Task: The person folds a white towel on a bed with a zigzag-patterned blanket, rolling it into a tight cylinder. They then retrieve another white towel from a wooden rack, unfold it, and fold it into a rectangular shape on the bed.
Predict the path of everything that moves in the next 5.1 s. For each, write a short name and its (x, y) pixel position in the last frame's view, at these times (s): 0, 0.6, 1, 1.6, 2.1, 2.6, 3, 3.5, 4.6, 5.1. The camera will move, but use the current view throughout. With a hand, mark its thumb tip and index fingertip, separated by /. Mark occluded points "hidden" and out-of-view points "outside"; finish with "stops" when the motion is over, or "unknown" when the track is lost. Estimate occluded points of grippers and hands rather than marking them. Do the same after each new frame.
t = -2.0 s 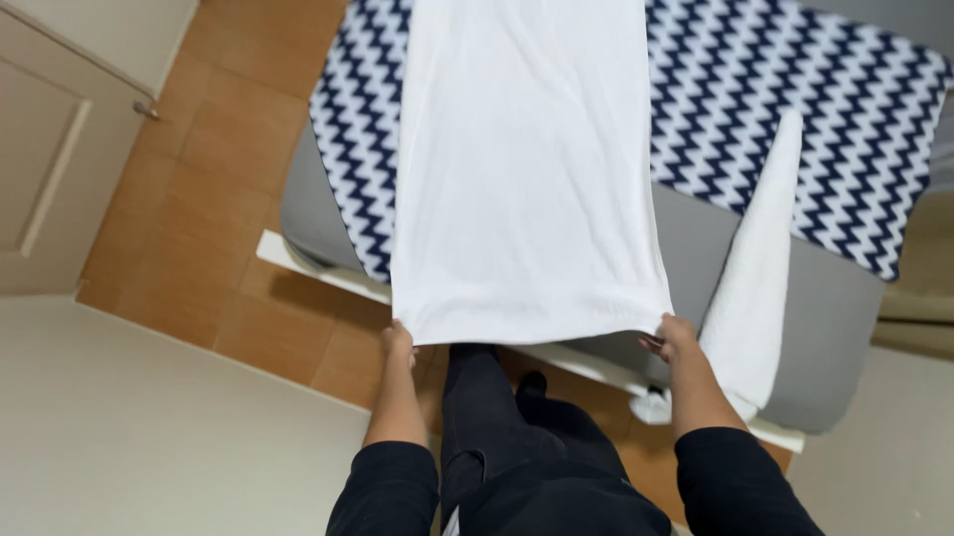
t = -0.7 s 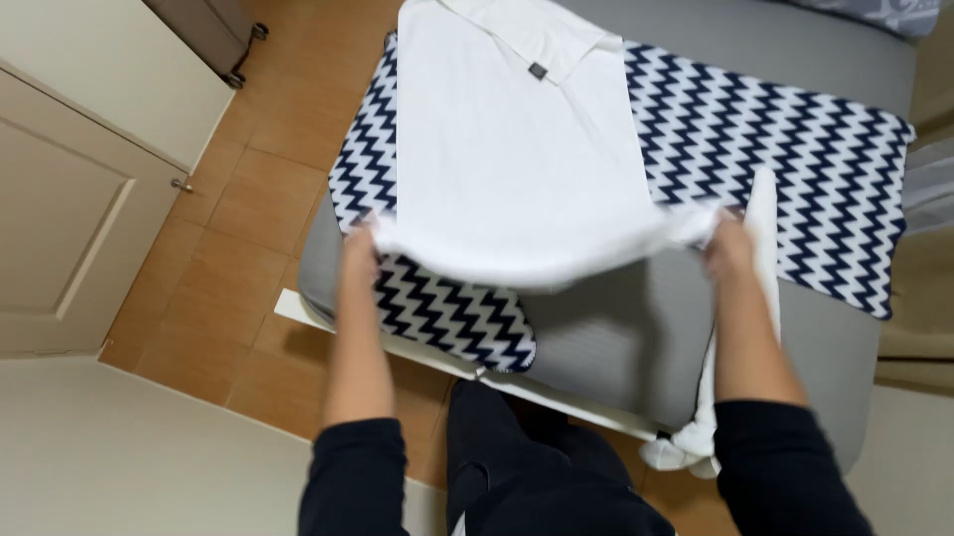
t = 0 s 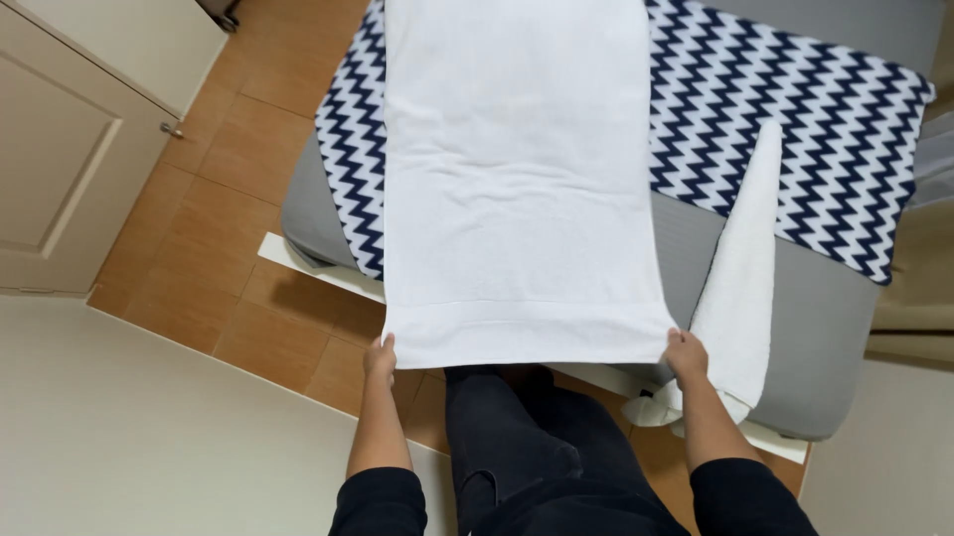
white bath towel: (519, 164) (521, 173) (522, 209) (503, 35) (556, 7) (517, 193) (535, 245) (516, 251) (537, 296) (557, 315)
left hand: (389, 333)/(386, 335) (363, 290)/(370, 300) (386, 397)/(394, 409) (293, 12)/(307, 15) outside/(34, 25) (419, 356)/(424, 352) (449, 428)/(450, 424) (421, 442)/(408, 448) (671, 384)/(669, 386) (682, 376)/(673, 361)
right hand: (674, 328)/(672, 335) (705, 282)/(694, 287) (676, 395)/(673, 413) unknown

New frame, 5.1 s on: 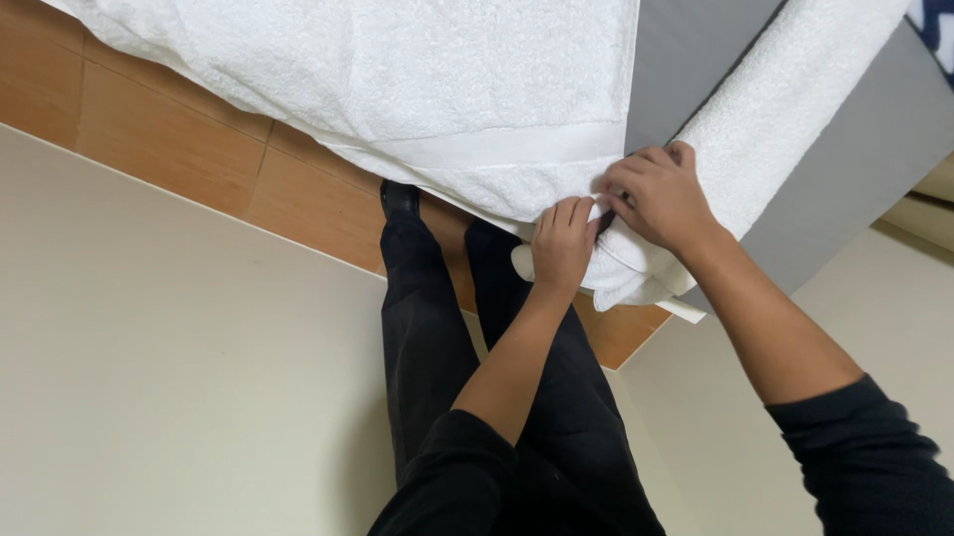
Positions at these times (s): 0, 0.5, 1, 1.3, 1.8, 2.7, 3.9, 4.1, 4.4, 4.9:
white bath towel: (410, 74) (408, 68) (424, 73) (431, 81) (414, 60) (388, 22) (374, 25) (357, 13) outside outside
left hand: (596, 222)/(590, 199) (571, 210)/(562, 178) (559, 202)/(560, 188) (565, 200)/(550, 178) (536, 180)/(529, 158) (460, 115)/(447, 111) (318, 164)/(320, 140) (251, 186)/(249, 172) (240, 138)/(249, 138) (75, 22)/(103, 15)
right hand: (607, 201)/(604, 188) (575, 173)/(578, 165) (578, 195)/(582, 172) (570, 163)/(581, 141) (549, 149)/(550, 130) (472, 121)/(481, 94) (453, 25)/(492, 11) (442, 25)/outside (425, 123)/(426, 64) (435, 118)/(448, 72)

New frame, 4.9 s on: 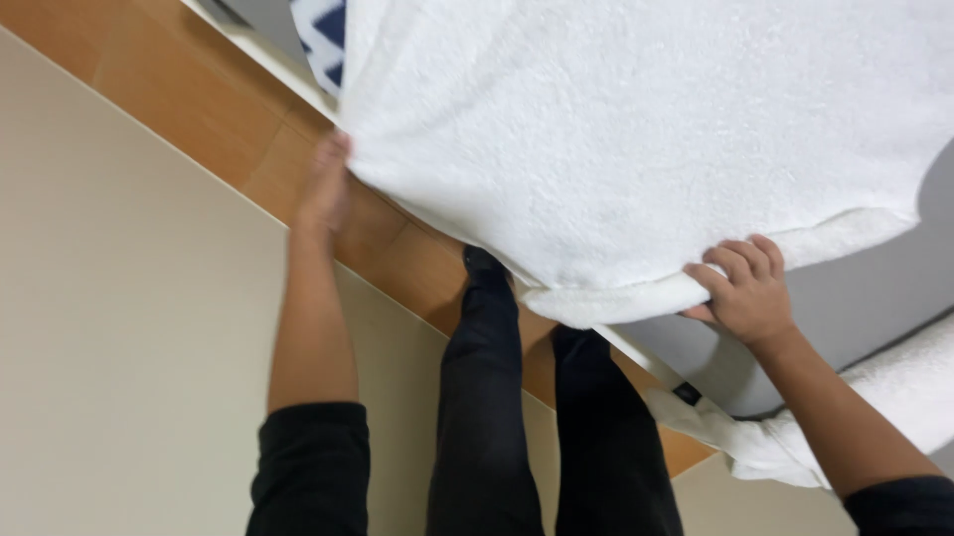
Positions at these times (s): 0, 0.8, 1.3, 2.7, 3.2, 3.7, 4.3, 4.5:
white bath towel: (634, 119) (652, 153) (658, 173) (601, 60) (630, 18) outside outside outside
left hand: (366, 144)/(377, 133) (559, 298)/(551, 278) (499, 285)/(536, 286) (647, 231)/(631, 191) (595, 263)/(572, 246) (819, 257)/(801, 191) (898, 92)/(879, 71) (811, 170)/(829, 101)
right hand: (676, 310)/(691, 269) (670, 250)/(707, 239) (665, 245)/(708, 232) (788, 200)/(840, 145) (818, 202)/(842, 149) outside (942, 105)/outside (879, 97)/(909, 54)

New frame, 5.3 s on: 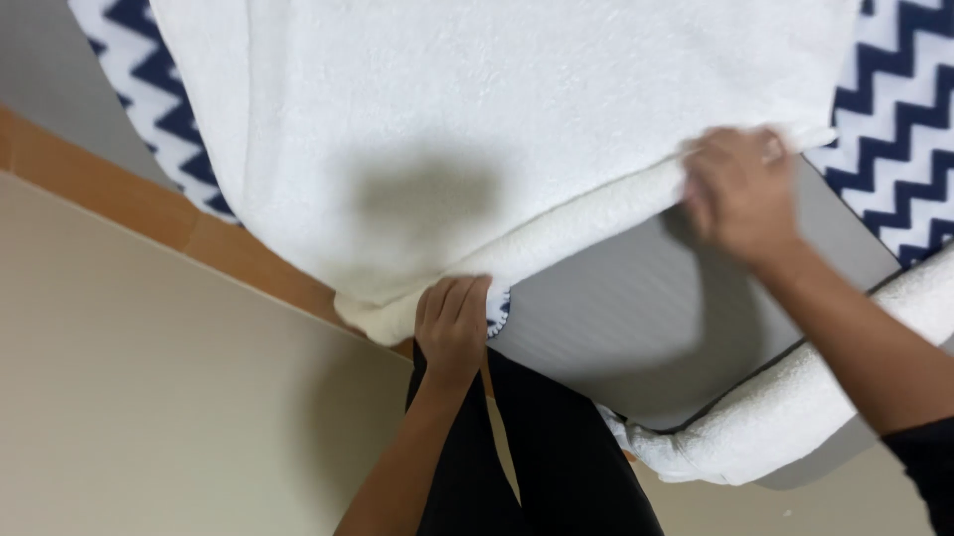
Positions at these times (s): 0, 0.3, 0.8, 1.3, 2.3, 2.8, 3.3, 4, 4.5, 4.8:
white bath towel: (477, 97) (505, 98) (503, 97) (516, 119) (512, 87) outside outside stops
left hand: (485, 279)/(481, 270) (464, 291)/(432, 250) (420, 325)/(412, 294) (452, 281)/(412, 256) (317, 286)/(333, 283) (360, 321)/(344, 263) outside unknown
right hand: (687, 180)/(701, 145) (667, 149)/(685, 137) (709, 118)/(732, 113) (653, 131)/(664, 122) (459, 242)/(479, 199) (421, 246)/(443, 197) (13, 216)/(86, 177) outside outside unknown

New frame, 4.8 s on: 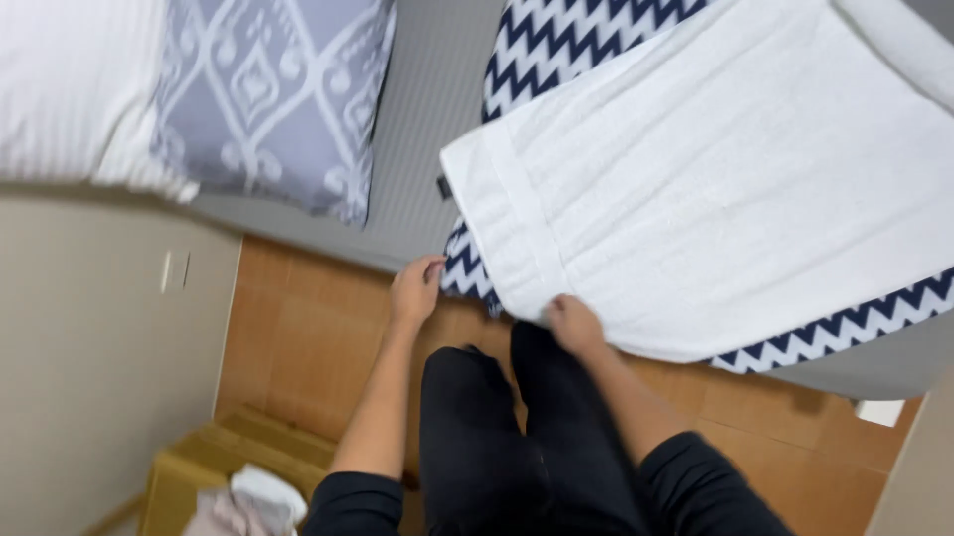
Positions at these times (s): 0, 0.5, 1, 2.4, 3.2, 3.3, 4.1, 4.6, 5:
white bath towel: (723, 186) (640, 238) (601, 246) (610, 243) (605, 250) (609, 251) (620, 250) (629, 242) (609, 236)
left hand: (436, 268)/(442, 259) (433, 195)/(459, 169) (441, 163)/(456, 159) (488, 181)/(501, 175) (523, 195)/(518, 187) (526, 189)/(530, 182) (534, 202)/(552, 181) (535, 229)/(564, 214) (541, 215)/(562, 213)
right hand: (551, 310)/(558, 308) (446, 222)/(462, 211) (442, 184)/(460, 177) (489, 189)/(489, 200) (510, 193)/(529, 188) (513, 198)/(529, 194) (559, 206)/(554, 218) (548, 228)/(564, 228) (548, 308)/(543, 310)

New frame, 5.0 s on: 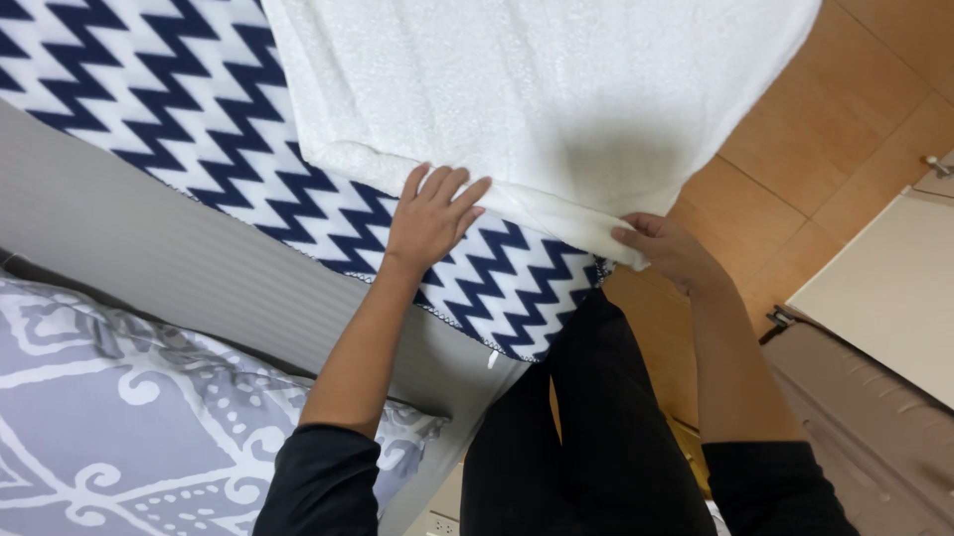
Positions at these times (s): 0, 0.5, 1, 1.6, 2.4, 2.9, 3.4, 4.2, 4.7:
white bath towel: (529, 82) (512, 81) (534, 59) (550, 53) outside (547, 10) (559, 8) outside outside
left hand: (481, 211)/(486, 179) (559, 239)/(571, 204) (593, 177)/(558, 177) (624, 218)/(613, 181) (595, 157)/(552, 125) (532, 86)/(474, 82) (399, 118)/(386, 60) (431, 78)/(395, 27) outside/(337, 32)
right hand: (617, 231)/(613, 229) (619, 244)/(635, 253) (671, 243)/(673, 242) (738, 209)/(729, 212) (811, 188)/(791, 192) (791, 105)/(795, 102) (645, 152)/(655, 121) (585, 83)/(604, 94) (599, 38)/(628, 54)

